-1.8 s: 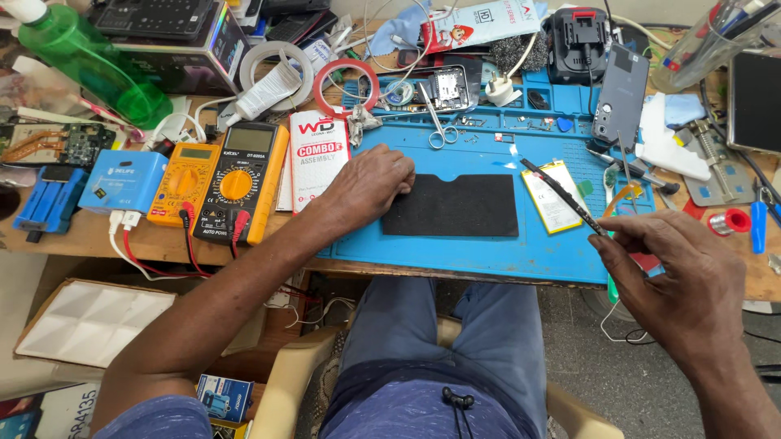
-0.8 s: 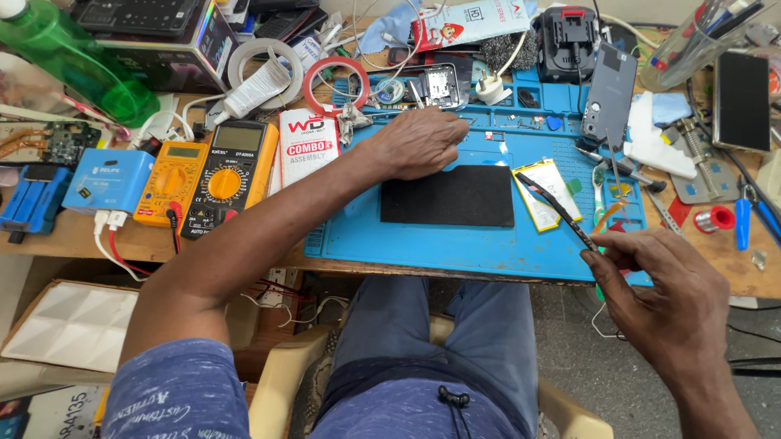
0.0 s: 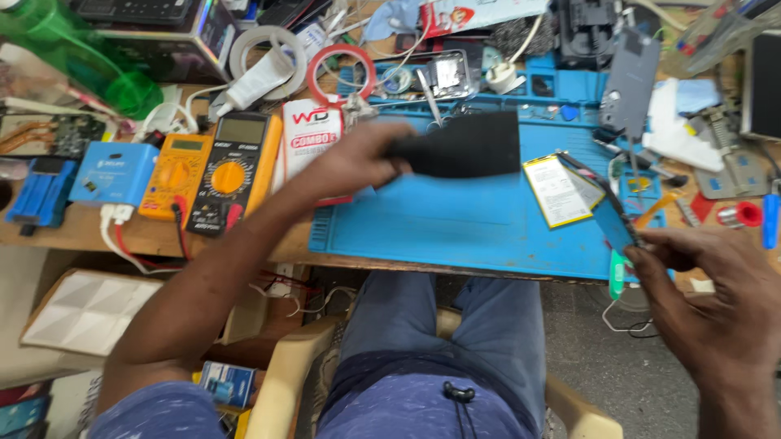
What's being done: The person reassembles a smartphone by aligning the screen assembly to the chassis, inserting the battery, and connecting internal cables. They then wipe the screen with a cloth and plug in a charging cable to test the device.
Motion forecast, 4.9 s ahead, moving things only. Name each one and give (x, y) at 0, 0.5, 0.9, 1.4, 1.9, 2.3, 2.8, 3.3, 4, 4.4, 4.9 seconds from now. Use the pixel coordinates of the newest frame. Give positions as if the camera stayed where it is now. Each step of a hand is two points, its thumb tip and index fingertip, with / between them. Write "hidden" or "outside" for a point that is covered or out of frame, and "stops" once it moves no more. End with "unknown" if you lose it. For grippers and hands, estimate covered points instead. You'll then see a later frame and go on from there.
smartphone with WD screen film: (604, 205) (620, 203) (632, 209) (503, 192) (461, 199) (458, 203) (461, 192) (466, 211) (455, 223) (445, 218) (465, 211)
black foam sheet: (458, 145) (387, 160) (400, 163) (400, 163) (400, 163) (400, 163) (400, 163) (442, 165) (343, 133) stops
red and white WD Combo box: (312, 140) (312, 142) (191, 79) (451, 229) stops
left hand: (403, 170)/(409, 132) (342, 203)/(328, 151) (208, 109)/(226, 94) (403, 247)/(387, 163) (410, 240)/(396, 164) (407, 232)/(411, 183) (416, 228)/(421, 173) (405, 188)/(406, 154) (439, 162)/(438, 134) (446, 228)/(451, 189) (411, 258)/(415, 204)
right hand: (637, 258)/(655, 241) (643, 240)/(654, 232) (672, 263)/(686, 253) (528, 233)/(525, 221) (488, 228)/(480, 194) (499, 237)/(495, 165) (494, 231)/(493, 153) (505, 250)/(497, 166) (468, 270)/(478, 196) (461, 255)/(465, 187) (490, 289)/(514, 226)

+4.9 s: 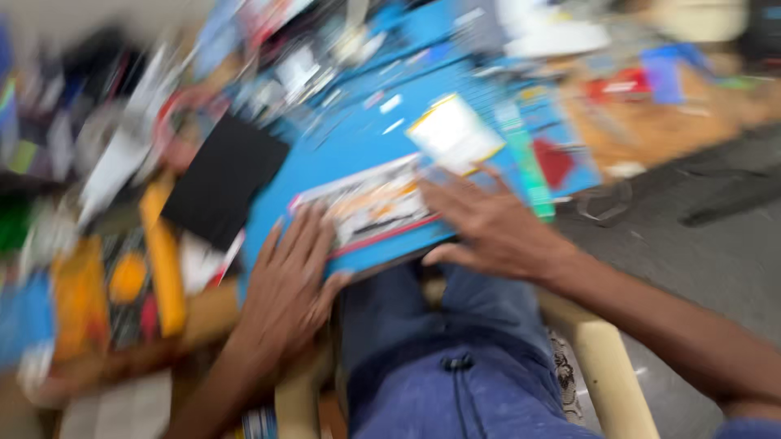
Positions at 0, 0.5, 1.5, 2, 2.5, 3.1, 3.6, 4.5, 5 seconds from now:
smartphone with WD screen film: (372, 205) (357, 219) (361, 204) (348, 194) (367, 187) (357, 190) (356, 188) (373, 207) (361, 203)
left hand: (343, 276)/(322, 221) (330, 270)/(318, 225) (301, 230)/(296, 217) (305, 209)/(299, 195) (349, 186)/(343, 178) (351, 187)/(341, 181) (345, 188)/(336, 180) (350, 206)/(347, 195) (325, 214)/(314, 197)
right hand: (431, 266)/(425, 195) (421, 254)/(408, 200) (418, 192)/(410, 175) (397, 181)/(388, 162) (388, 176)/(387, 159) (377, 180)/(379, 164) (390, 141)/(391, 132) (586, 33)/(582, 14) (397, 35)/(388, 16)

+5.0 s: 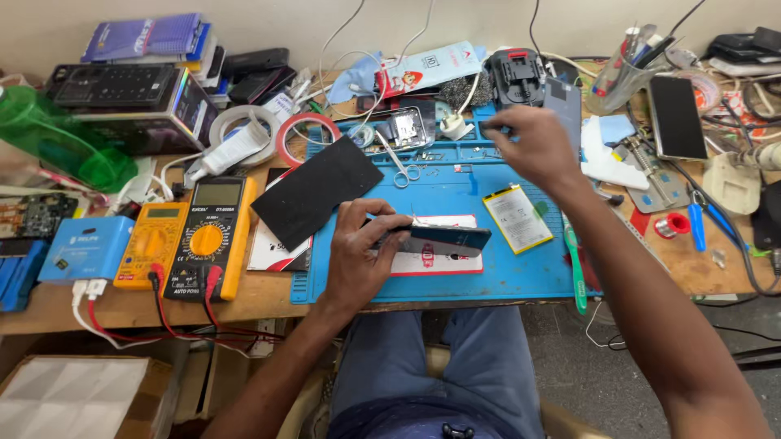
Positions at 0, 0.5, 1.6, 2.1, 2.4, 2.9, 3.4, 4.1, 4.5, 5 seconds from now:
smartphone with WD screen film: (439, 239) (427, 240) (436, 236) (424, 244) (423, 241) (424, 241) (425, 243) (420, 241) (402, 238) (389, 243)
black foam sheet: (317, 191) (317, 193) (237, 223) stops
white tissue: (608, 161) (608, 161) (608, 161) (608, 161) (608, 161) (641, 156) (642, 172) (656, 159) (462, 236) (401, 235)
light blue cleaning cloth: (616, 128) (616, 128) (616, 128) (616, 128) (626, 125) (645, 130) (691, 103) (585, 163) stops
left hand: (405, 238)/(406, 221) (400, 239)/(389, 223) (405, 236)/(395, 218) (398, 245)/(392, 226) (396, 242)/(390, 222) (398, 242)/(392, 223) (397, 243)/(391, 225) (394, 244)/(386, 223) (386, 239)/(379, 228) (385, 245)/(379, 233)
right hand: (496, 135)/(493, 120) (363, 134)/(350, 126) (430, 50)/(445, 58) (650, 143)/(641, 132) (643, 126)/(638, 117) (656, 147)/(664, 126) (658, 152)/(672, 90) (681, 143)/(662, 124) (481, 225)/(469, 206) (398, 232)/(394, 226)

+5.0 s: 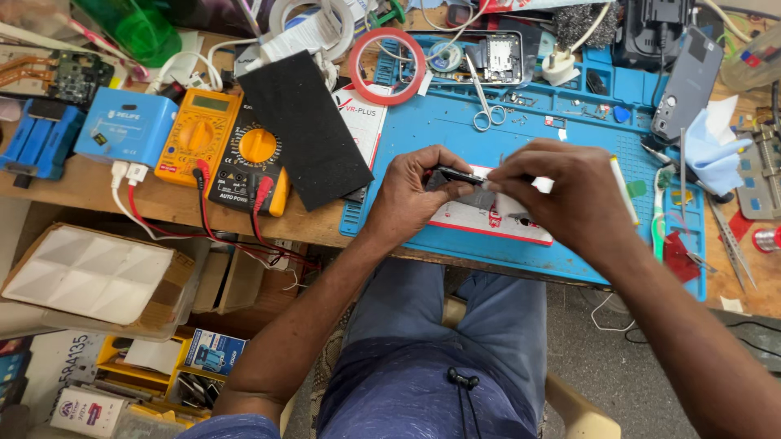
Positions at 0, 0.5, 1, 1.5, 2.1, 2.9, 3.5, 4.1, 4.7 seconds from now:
smartphone with WD screen film: (476, 190) (470, 192) (475, 199) (476, 199) (502, 201) (494, 200) (511, 202) (562, 123) (571, 141)
white tissue: (494, 185) (495, 191) (464, 185) (459, 191) (608, 206) (568, 216) (629, 203) (633, 211) (633, 211)
left hand: (471, 191)/(468, 177) (469, 188)/(469, 172) (466, 185)/(467, 171) (461, 190)/(469, 175) (471, 193)/(468, 179) (468, 195)/(464, 181) (472, 195)/(471, 179) (503, 159)/(483, 72) (524, 194)/(523, 167)
right hand: (497, 182)/(495, 175) (482, 178)/(485, 168) (448, 168)/(456, 157) (450, 169)/(459, 161) (556, 201)/(566, 191) (579, 193)/(581, 178) (636, 194)/(635, 169) (617, 167)/(606, 163) (572, 212)/(574, 191)

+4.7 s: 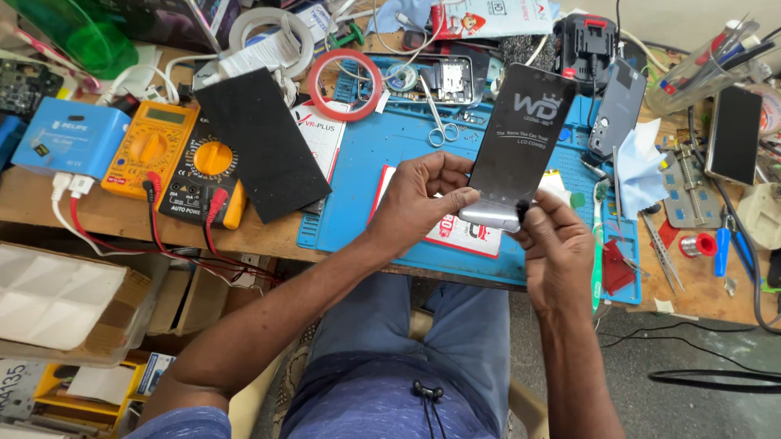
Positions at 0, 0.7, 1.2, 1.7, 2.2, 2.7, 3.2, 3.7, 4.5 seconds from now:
smartphone with WD screen film: (517, 146) (509, 171) (503, 185) (494, 187) (505, 189) (511, 190) (524, 181) (522, 188) (515, 195)
left hand: (477, 197)/(476, 172) (461, 199)/(470, 180) (475, 184)/(478, 175) (468, 183)/(469, 180) (490, 150)/(491, 140) (498, 155)/(502, 144) (513, 162)/(526, 125) (523, 145)/(529, 131) (522, 154)/(523, 145)
right hand: (524, 212)/(525, 193) (512, 219)/(515, 207) (514, 223)/(514, 214) (518, 218)/(515, 211) (524, 219)/(530, 199) (542, 192)/(549, 180) (578, 167)/(587, 149) (567, 160)/(571, 147) (558, 171)/(563, 160)

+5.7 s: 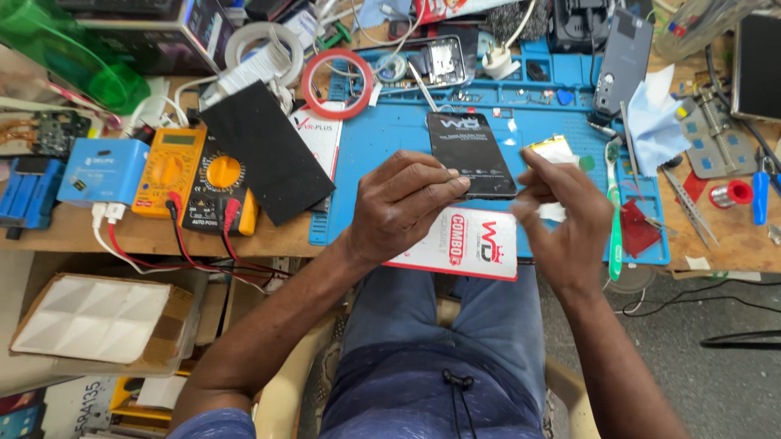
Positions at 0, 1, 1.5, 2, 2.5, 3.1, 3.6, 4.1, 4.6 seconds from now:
smartphone with WD screen film: (471, 156) (468, 169) (472, 166) (455, 199) (445, 159) (482, 188) (472, 194) (425, 200) (420, 218)
white tissue: (553, 183) (553, 183) (553, 183) (553, 183) (553, 183) (553, 183) (553, 183) (553, 183) (516, 215)
left hand: (454, 200)/(463, 183) (465, 217)/(470, 200) (470, 224)/(470, 190) (441, 203)/(500, 161) (468, 176)/(500, 100) (479, 139)/(491, 114) (481, 139)/(484, 122) (456, 146)/(458, 136) (470, 176)/(471, 171)
right hand: (502, 198)/(516, 162) (491, 212)/(496, 203) (494, 206)/(499, 204) (490, 208)/(505, 204) (486, 187)/(498, 158) (532, 152)/(540, 131) (524, 152)/(527, 140) (570, 175)/(580, 156) (523, 205)/(521, 196)

